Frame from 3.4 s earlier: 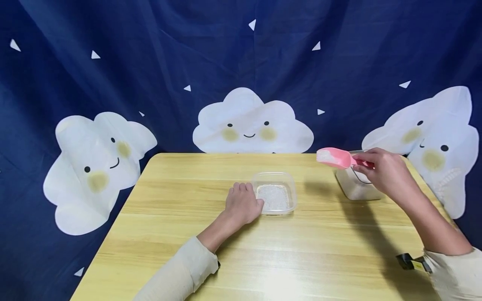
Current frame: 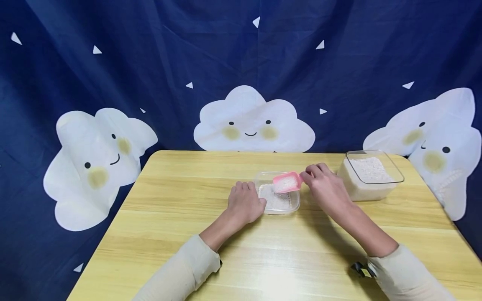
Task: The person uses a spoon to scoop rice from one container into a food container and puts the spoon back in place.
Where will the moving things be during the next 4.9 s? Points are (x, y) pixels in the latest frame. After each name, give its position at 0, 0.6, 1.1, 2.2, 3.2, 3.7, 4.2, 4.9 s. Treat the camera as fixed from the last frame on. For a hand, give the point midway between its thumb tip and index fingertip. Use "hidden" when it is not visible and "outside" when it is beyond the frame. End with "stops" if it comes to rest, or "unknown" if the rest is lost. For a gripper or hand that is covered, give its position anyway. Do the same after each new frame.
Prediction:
pink plastic scoop: (289, 182) (288, 184) (287, 186) (304, 178) (330, 167) (347, 163) (365, 162) (380, 163)
right hand: (307, 177) (305, 177) (301, 179) (326, 176) (347, 170) (365, 170) (382, 169) (402, 170)

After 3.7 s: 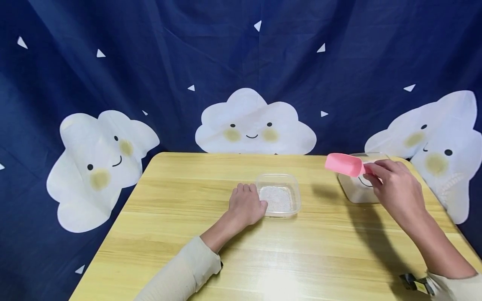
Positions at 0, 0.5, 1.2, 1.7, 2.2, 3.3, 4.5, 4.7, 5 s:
pink plastic scoop: (348, 166) (367, 164) (382, 166) (386, 170) (383, 172) (374, 173) (377, 171) (378, 170) (381, 170)
right hand: (367, 172) (384, 172) (404, 172) (408, 173) (407, 174) (392, 177) (398, 176) (401, 177) (402, 177)

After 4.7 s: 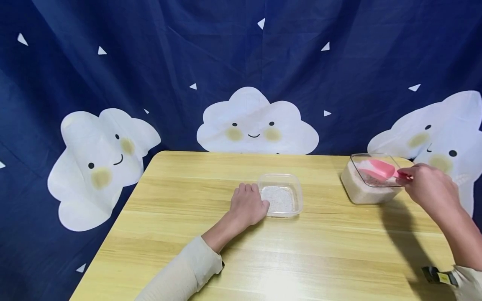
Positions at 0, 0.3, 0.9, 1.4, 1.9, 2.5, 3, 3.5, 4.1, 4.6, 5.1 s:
pink plastic scoop: (382, 171) (385, 170) (389, 168) (384, 164) (373, 163) (354, 163) (338, 166) (322, 173) (302, 181) (296, 184) (293, 184)
right hand: (405, 178) (406, 177) (409, 177) (405, 173) (391, 172) (371, 171) (354, 174) (336, 180) (317, 185) (311, 186) (308, 183)

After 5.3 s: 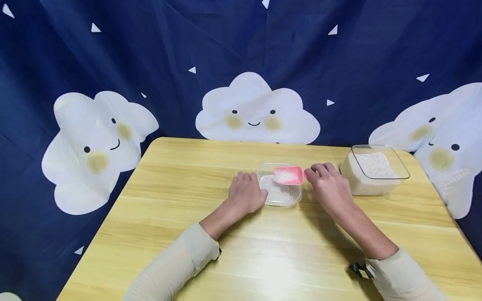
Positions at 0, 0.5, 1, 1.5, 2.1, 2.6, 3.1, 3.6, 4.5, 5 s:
pink plastic scoop: (291, 176) (291, 176) (290, 176) (292, 174) (301, 173) (315, 166) (333, 162) (349, 159) (378, 156) (390, 157)
right hand: (309, 174) (310, 173) (308, 172) (309, 172) (317, 173) (333, 171) (350, 168) (367, 167) (397, 164) (415, 165)

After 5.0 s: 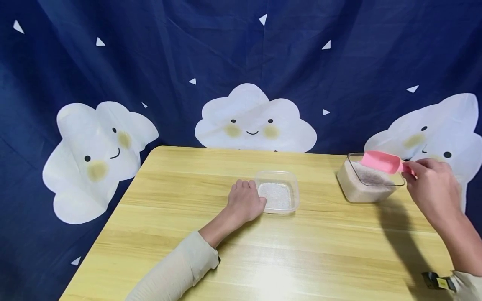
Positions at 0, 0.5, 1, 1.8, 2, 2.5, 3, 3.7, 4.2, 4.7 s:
pink plastic scoop: (385, 163) (392, 164) (392, 166) (380, 167) (379, 168) (378, 170) (377, 172) (376, 174) (377, 172) (380, 170)
right hand: (409, 170) (416, 170) (416, 167) (398, 160) (396, 162) (397, 168) (398, 172) (392, 177) (396, 177) (401, 176)

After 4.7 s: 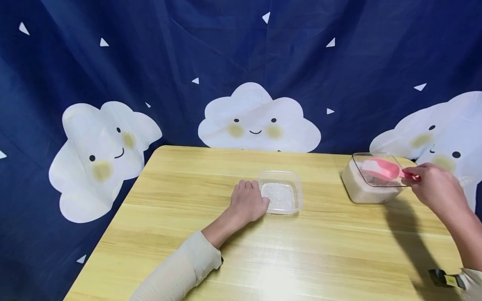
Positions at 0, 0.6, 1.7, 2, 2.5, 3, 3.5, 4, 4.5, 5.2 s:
pink plastic scoop: (386, 171) (386, 167) (367, 163) (359, 164) (340, 167) (325, 170) (311, 175) (301, 179) (297, 180) (294, 179)
right hand: (408, 176) (406, 176) (386, 171) (377, 171) (357, 174) (340, 176) (325, 180) (316, 183) (311, 183) (310, 180)

